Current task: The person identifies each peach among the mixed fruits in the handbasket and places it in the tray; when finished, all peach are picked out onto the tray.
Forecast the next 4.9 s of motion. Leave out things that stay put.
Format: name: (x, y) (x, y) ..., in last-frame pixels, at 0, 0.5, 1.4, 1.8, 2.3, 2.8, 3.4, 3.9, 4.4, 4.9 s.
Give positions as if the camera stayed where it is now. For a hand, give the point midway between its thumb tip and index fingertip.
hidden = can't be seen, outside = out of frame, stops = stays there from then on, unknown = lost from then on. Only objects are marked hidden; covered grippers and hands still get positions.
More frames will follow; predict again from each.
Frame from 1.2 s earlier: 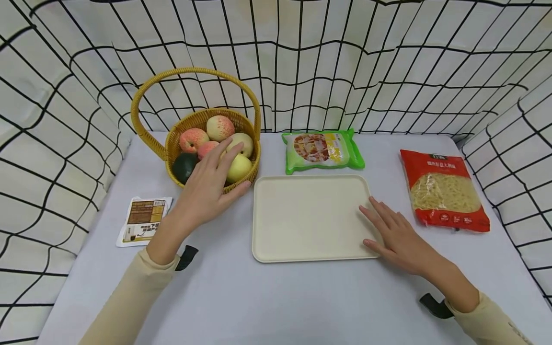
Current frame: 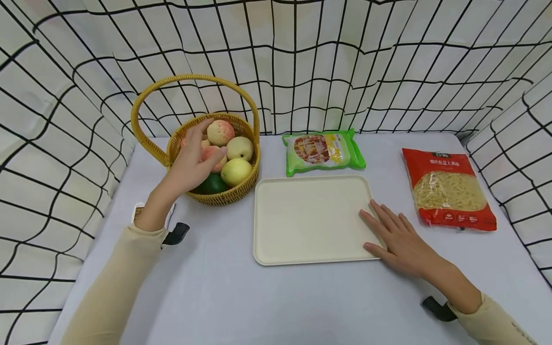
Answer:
pale yellow and pink peach: (215, 159) (215, 159) (215, 159) (215, 159) (217, 157) (218, 156) (208, 144) (199, 138) (204, 139) (209, 142)
left hand: (210, 135) (203, 128) (208, 136) (213, 146) (213, 151) (214, 154) (205, 142) (196, 132) (204, 136) (209, 138)

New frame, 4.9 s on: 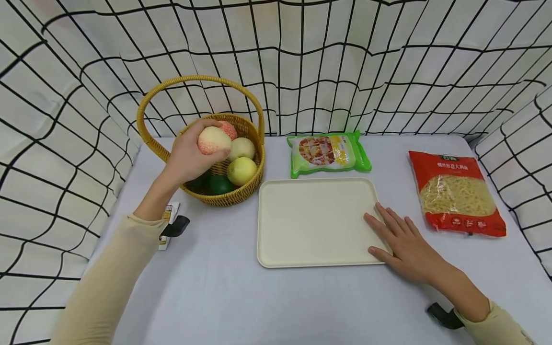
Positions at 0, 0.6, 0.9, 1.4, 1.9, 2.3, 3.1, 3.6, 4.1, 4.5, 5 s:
pale yellow and pink peach: (214, 144) (229, 150) (239, 157) (257, 173) (271, 190) (280, 201) (293, 223) (295, 232) (293, 233) stops
left hand: (214, 139) (230, 148) (239, 154) (259, 170) (272, 188) (281, 199) (293, 223) (294, 232) (294, 233) (294, 231) (295, 226)

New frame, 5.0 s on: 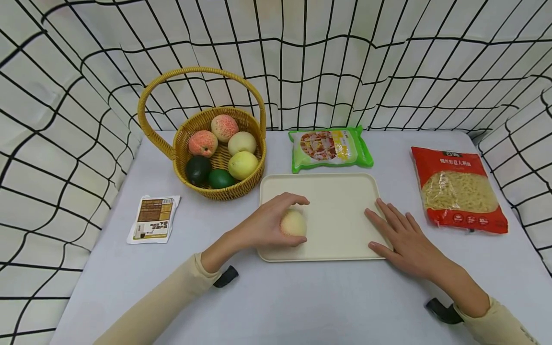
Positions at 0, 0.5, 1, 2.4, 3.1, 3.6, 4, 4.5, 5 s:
left hand: (295, 221) (290, 208) (279, 190) (231, 130) (212, 120) (205, 120) (204, 122) (206, 128) (206, 136)

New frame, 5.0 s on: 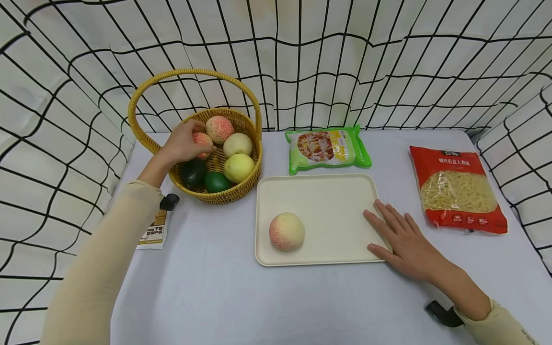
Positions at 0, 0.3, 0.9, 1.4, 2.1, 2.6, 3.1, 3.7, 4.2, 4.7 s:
reddish pink peach: (201, 146) (202, 145) (203, 143) (204, 142) (202, 140) (201, 138) (200, 139) (209, 135) (219, 138) (235, 144)
left hand: (201, 137) (200, 139) (201, 144) (200, 144) (199, 140) (197, 138) (198, 138) (207, 134) (219, 139) (233, 145)

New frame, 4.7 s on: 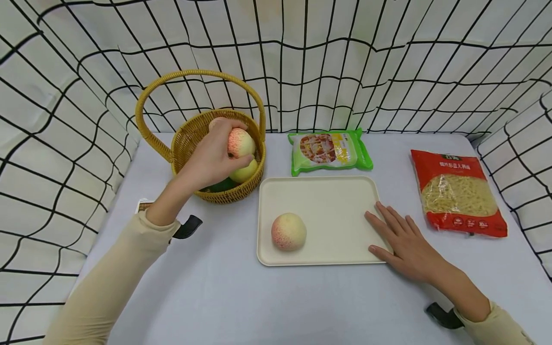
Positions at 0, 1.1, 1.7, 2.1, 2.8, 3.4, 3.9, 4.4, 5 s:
reddish pink peach: (241, 144) (275, 159) (290, 169) (291, 173) (289, 182) (287, 185) (288, 187) (293, 191) (297, 194)
left hand: (238, 145) (275, 159) (289, 170) (288, 174) (286, 182) (284, 185) (286, 186) (290, 188) (293, 190)

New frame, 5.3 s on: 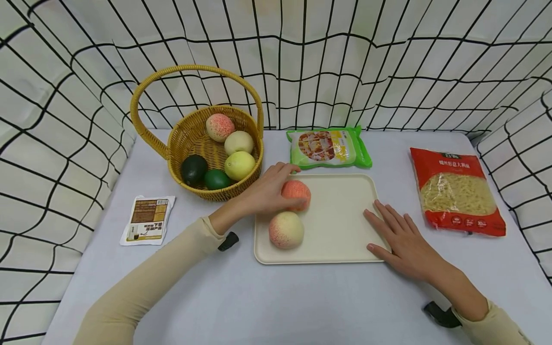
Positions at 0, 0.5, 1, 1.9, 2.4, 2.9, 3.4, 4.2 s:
left hand: (292, 186) (289, 178) (288, 171) (270, 153) (258, 145) (249, 141) (243, 137) (238, 134)

